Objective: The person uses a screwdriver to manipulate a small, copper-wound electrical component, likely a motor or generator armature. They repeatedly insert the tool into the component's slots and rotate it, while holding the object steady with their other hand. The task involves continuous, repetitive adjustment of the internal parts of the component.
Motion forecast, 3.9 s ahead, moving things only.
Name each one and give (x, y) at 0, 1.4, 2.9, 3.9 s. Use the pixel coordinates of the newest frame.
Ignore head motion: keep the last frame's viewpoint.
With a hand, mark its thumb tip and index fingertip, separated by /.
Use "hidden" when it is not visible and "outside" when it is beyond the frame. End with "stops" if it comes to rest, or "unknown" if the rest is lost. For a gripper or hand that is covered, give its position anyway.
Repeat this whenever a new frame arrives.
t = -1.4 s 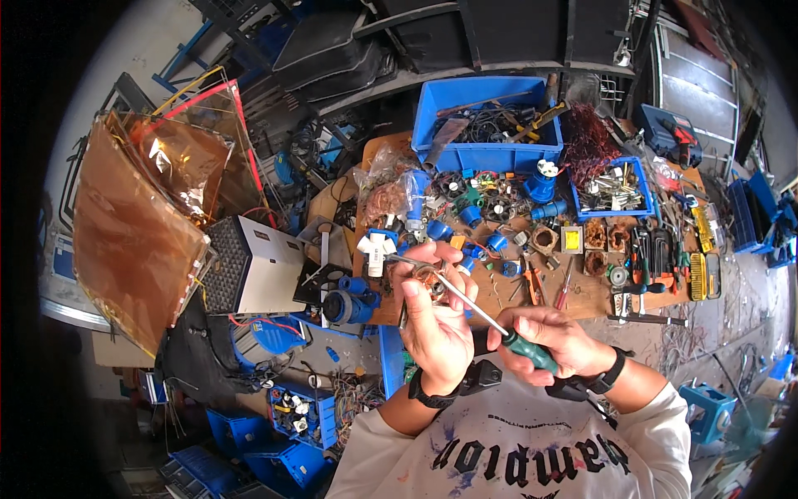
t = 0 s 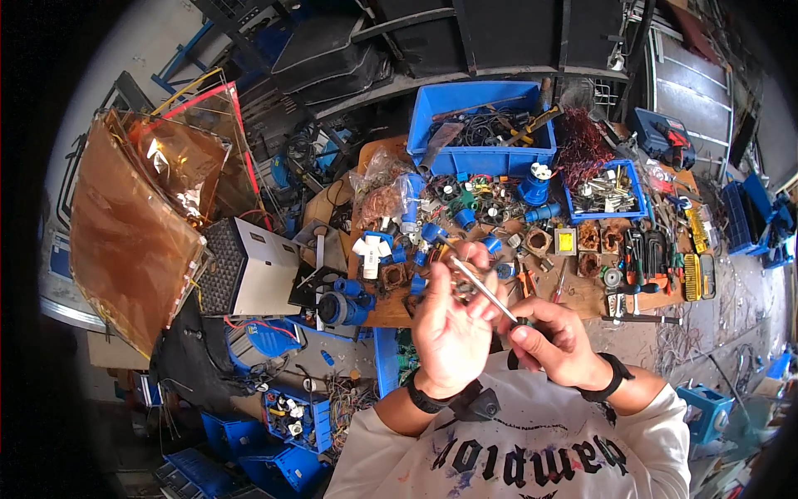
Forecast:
green-handled screwdriver: (512, 319) (521, 301) (511, 333) (511, 327)
copper-wound motor component: (461, 284) (474, 307) (433, 282) (433, 277)
left hand: (429, 267)/(468, 248) (449, 304)/(490, 273) (405, 276)/(436, 259) (415, 270)/(436, 255)
right hand: (514, 336)/(503, 329) (497, 323)/(504, 301) (512, 354)/(509, 338) (513, 349)/(514, 336)

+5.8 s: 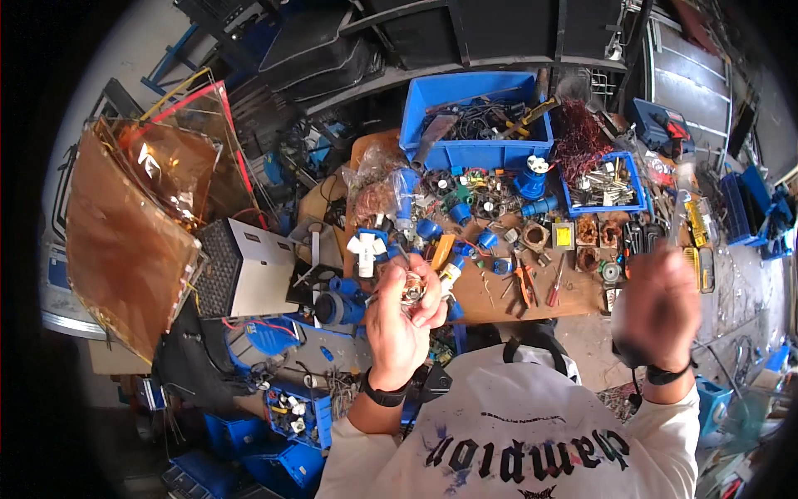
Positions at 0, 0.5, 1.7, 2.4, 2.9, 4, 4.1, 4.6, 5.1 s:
green-handled screwdriver: (671, 247) (548, 289) (570, 269) (527, 294) (570, 277) (447, 210) (432, 210) (429, 192) (473, 192)
copper-wound motor component: (410, 288) (470, 307) (448, 304) (476, 317) (531, 305) (412, 249) (399, 243) (391, 226) (422, 226)
left hand: (392, 275)/(418, 281) (448, 285)/(481, 284) (424, 281)/(460, 283) (459, 292)/(486, 285) (547, 311)/(519, 284) (419, 237)/(419, 228) (405, 230)/(405, 221) (402, 218)/(401, 214) (444, 222)/(437, 212)
right hand: (677, 253)/(655, 295) (507, 320)/(508, 284) (528, 283)/(530, 280) (499, 312)/(496, 300) (549, 307)/(550, 297) (425, 229)/(427, 233) (416, 226)/(419, 231) (409, 207)/(412, 209) (452, 216)/(448, 218)

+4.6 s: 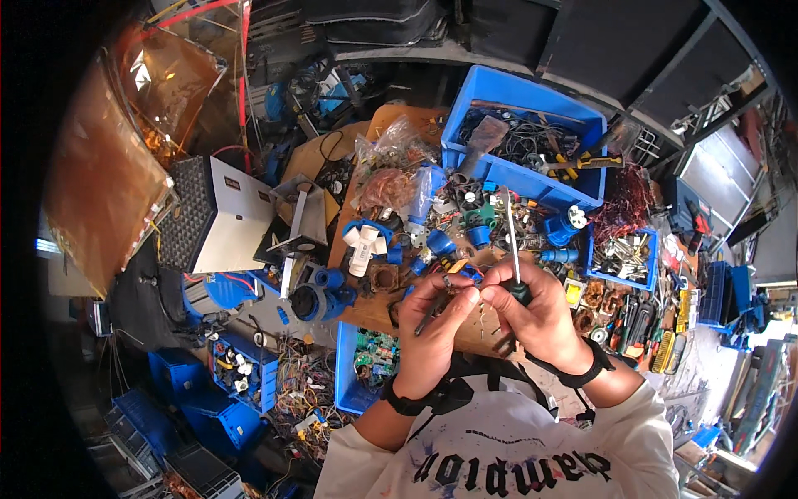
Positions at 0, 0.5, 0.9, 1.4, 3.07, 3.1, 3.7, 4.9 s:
green-handled screwdriver: (517, 281) (584, 329) (623, 356) (654, 363) (619, 309) (620, 308) (602, 290) (599, 238)
copper-wound motor component: (451, 299) (514, 347) (554, 382) (561, 391) (553, 328) (553, 327) (535, 290) hidden
left hand: (470, 295)/(467, 287) (541, 353)/(533, 331) (580, 372)/(577, 361) (586, 389)/(575, 327) (559, 352)/(560, 303) (561, 350)/(562, 303) (531, 307)/(541, 303) (379, 186)/(381, 184)
right hand: (487, 291)/(487, 291) (556, 353)/(545, 347) (606, 364)/(593, 364) (614, 388)/(622, 357) (581, 308)/(584, 301) (583, 304)/(586, 298) (562, 284)/(568, 277) (590, 217)/(586, 220)

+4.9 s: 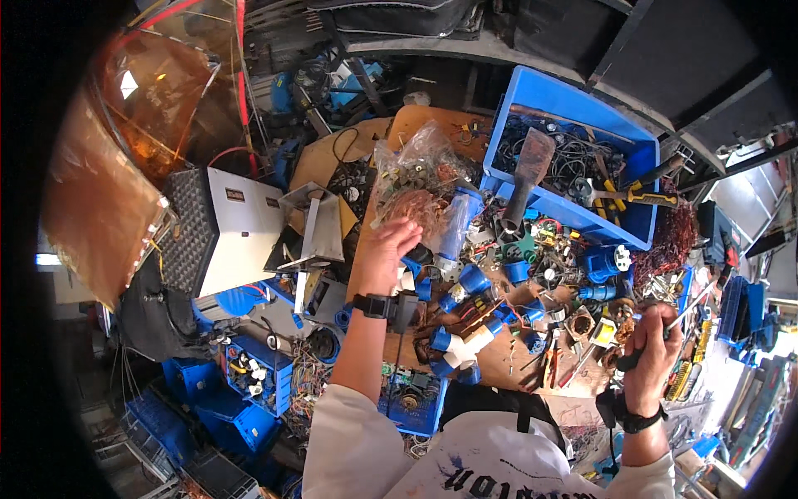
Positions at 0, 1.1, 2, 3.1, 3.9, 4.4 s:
green-handled screwdriver: (661, 333) (674, 373) (693, 467) (688, 486) (683, 496) (680, 496)
copper-wound motor component: hidden (637, 362) (675, 471) (674, 489) (672, 498) outside
left hand: (408, 225)/(409, 221) (494, 259)/(499, 245) (665, 474)/(670, 473) (669, 489)/(671, 489) outside outside
right hand: (657, 308)/(651, 308) (663, 362)/(657, 361) (678, 475)/(683, 468) (670, 496)/(677, 490) outside outside

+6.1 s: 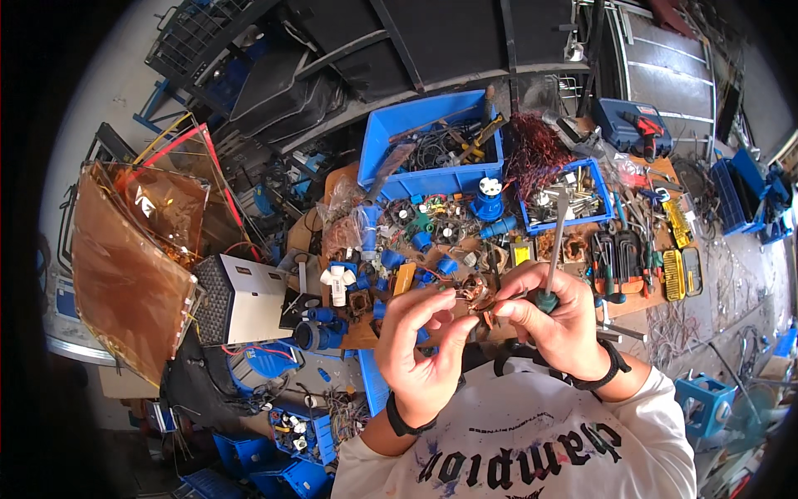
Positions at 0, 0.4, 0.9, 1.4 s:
right hand: (499, 309)/(501, 300) (495, 313)/(498, 304) (483, 317)/(489, 304) (488, 302)/(497, 297)

